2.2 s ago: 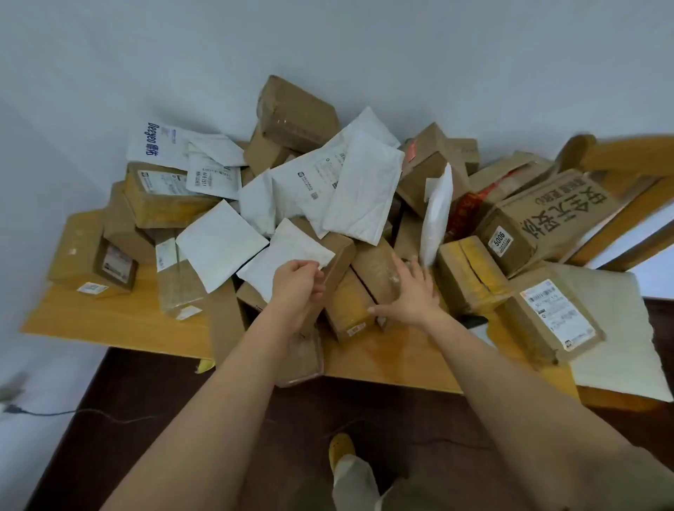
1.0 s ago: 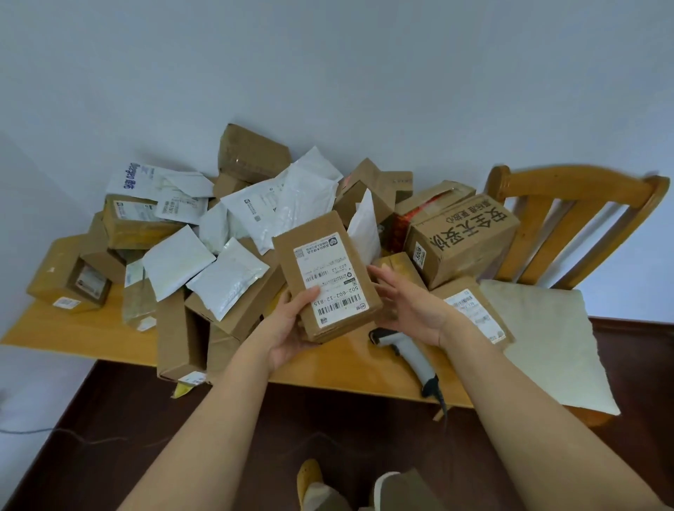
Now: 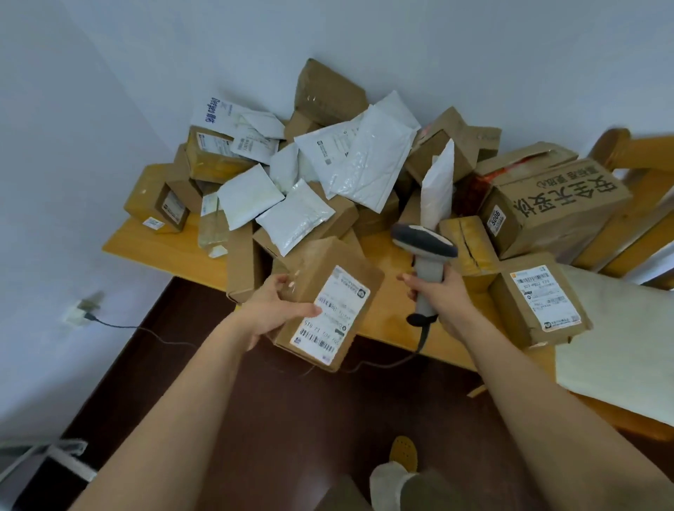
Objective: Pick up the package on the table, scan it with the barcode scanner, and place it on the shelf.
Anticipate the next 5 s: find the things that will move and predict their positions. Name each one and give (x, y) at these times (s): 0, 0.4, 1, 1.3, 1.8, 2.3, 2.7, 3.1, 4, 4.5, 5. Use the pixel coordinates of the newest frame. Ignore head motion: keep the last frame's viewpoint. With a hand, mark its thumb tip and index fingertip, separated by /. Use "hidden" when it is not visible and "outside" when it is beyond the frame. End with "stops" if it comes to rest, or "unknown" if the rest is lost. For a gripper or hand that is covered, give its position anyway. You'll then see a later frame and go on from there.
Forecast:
small brown cardboard box with white label: (329, 303) (285, 316) (305, 194) (269, 194) (185, 202) (193, 212) (203, 222) (214, 233) outside hidden outside
gray and black barcode scanner: (427, 266) (361, 250) (410, 222) (385, 215) (256, 173) (249, 163) (269, 171) (291, 180) outside outside outside
left hand: (321, 313)/(293, 280) (273, 320)/(281, 250) (309, 262)/(281, 241) (277, 258)/(249, 221) (195, 247)/(160, 226) (204, 245)/(191, 240) (215, 247)/(210, 255) (224, 260)/(220, 265) outside unknown
right hand: (401, 277)/(411, 265) (329, 307)/(336, 243) (362, 204)/(369, 191) (348, 193)/(374, 190) (216, 170)/(229, 178) (198, 149)/(214, 171) (215, 158)/(232, 184) (236, 162)/(257, 190) outside unknown

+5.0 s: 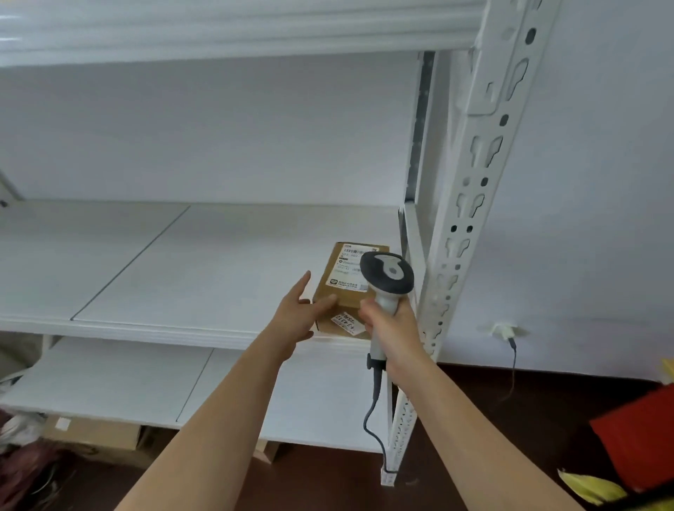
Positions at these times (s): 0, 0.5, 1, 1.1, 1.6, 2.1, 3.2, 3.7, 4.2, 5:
small brown cardboard box with white label: (350, 287) (366, 245) (380, 213) stops
gray and black barcode scanner: (385, 295) (392, 252) (398, 256) (392, 254) (458, 315) outside outside outside outside outside
left hand: (338, 293)/(311, 271) (351, 262)/(350, 243) (355, 242)/(365, 235) (344, 247)/(362, 243) (406, 254)/(416, 254) outside outside outside outside outside
right hand: (359, 302)/(367, 287) (373, 257)/(382, 245) (380, 262)/(387, 253) (373, 261)/(382, 251) (429, 325)/(432, 308) outside outside outside outside outside

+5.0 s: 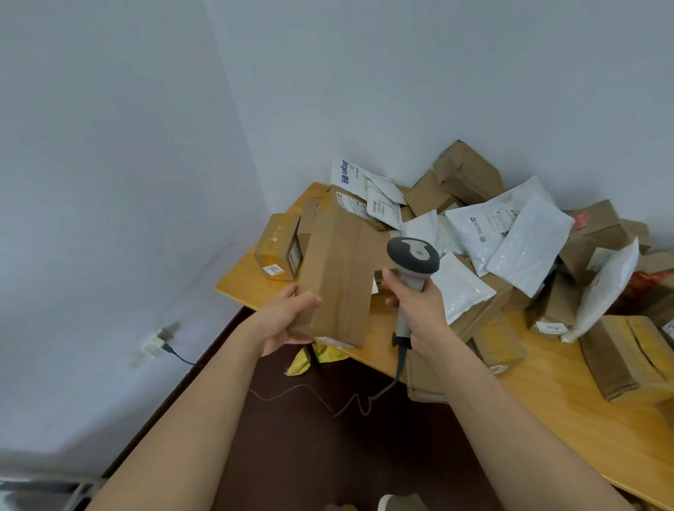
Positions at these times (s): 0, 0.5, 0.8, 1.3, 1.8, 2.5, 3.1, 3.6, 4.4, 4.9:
gray and black barcode scanner: (411, 278) (476, 254) (474, 265) (479, 247) (433, 263) (472, 256) (456, 378) outside hidden outside
long brown box with red-marked label: (339, 276) (374, 237) (378, 228) (370, 297) (323, 242) (335, 253) (295, 337) outside hidden hidden
left hand: (323, 301)/(318, 291) (335, 292)/(350, 240) (325, 265)/(296, 222) (364, 275)/(361, 279) (340, 259)/(332, 254) (352, 260)/(341, 257) (320, 344)/(308, 336) outside unknown
right hand: (386, 269)/(394, 271) (452, 218)/(477, 239) (448, 240)/(467, 249) (439, 239)/(456, 239) (420, 252)/(421, 251) (458, 235)/(441, 239) (438, 357)/(413, 355) unknown

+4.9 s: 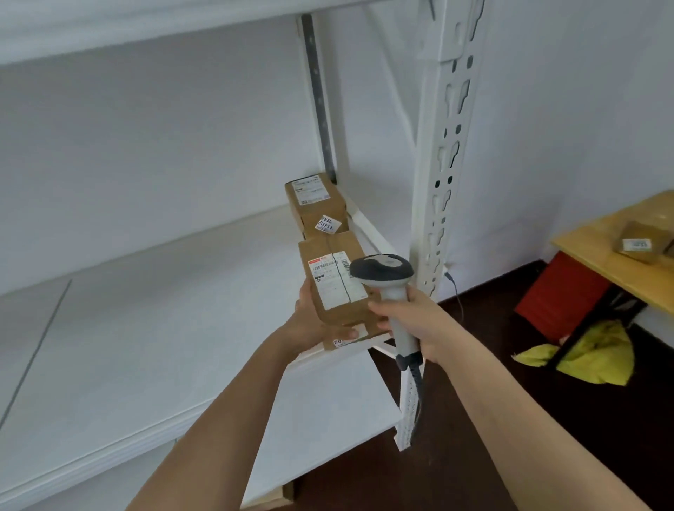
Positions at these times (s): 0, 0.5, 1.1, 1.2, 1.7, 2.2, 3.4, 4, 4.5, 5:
gray and black barcode scanner: (392, 295) (419, 299) (565, 369) (625, 386) outside outside outside outside outside outside
long brown box with red-marked label: (341, 287) (343, 254) stops
left hand: (364, 333)/(321, 273) (353, 297)/(327, 275) (438, 329)/(455, 331) (468, 340)/(490, 343) outside outside outside outside outside outside
right hand: (365, 304)/(369, 292) (395, 312)/(398, 296) (525, 366)/(532, 349) (578, 379)/(586, 363) outside outside outside outside outside outside

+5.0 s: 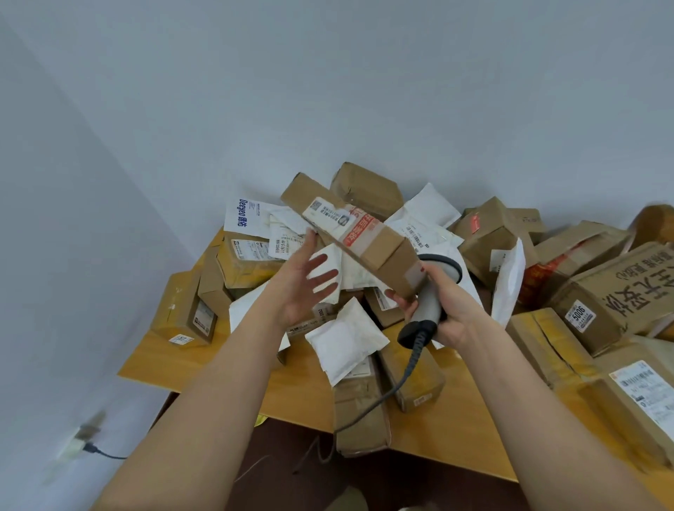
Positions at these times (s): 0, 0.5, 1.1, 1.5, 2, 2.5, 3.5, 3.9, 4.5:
gray and black barcode scanner: (432, 297) (441, 302) (423, 303) (397, 275) (441, 274) (470, 291) hidden hidden hidden
flat brown box with red printed tape: (353, 234) (359, 242) (310, 258) (303, 264) (320, 275) (327, 292) hidden hidden hidden
left hand: (321, 227)/(325, 243) (317, 245)/(298, 219) (265, 245)/(259, 257) (267, 254)/(263, 265) (282, 264)/(273, 275) (272, 299)/(283, 312) unknown
right hand: (409, 266)/(399, 279) (420, 268)/(402, 282) (400, 284)/(403, 297) (381, 259)/(379, 266) (419, 256)/(416, 259) (440, 281)/(440, 277) unknown

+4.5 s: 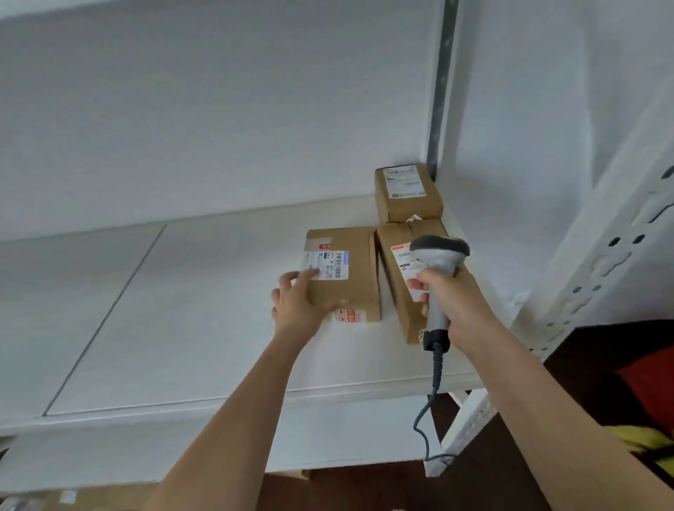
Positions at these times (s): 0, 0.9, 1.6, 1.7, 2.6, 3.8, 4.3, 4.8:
gray and black barcode scanner: (439, 279) (445, 273) (621, 395) outside hidden hidden hidden hidden
flat brown box with red printed tape: (342, 273) (345, 212) (370, 234) (370, 234) hidden hidden hidden hidden
left hand: (345, 295)/(314, 270) (329, 260)/(331, 232) (469, 312)/(497, 318) (563, 349)/(606, 361) outside outside outside unknown
right hand: (417, 275)/(414, 277) (425, 266)/(430, 262) (591, 420)/(578, 381) outside unknown

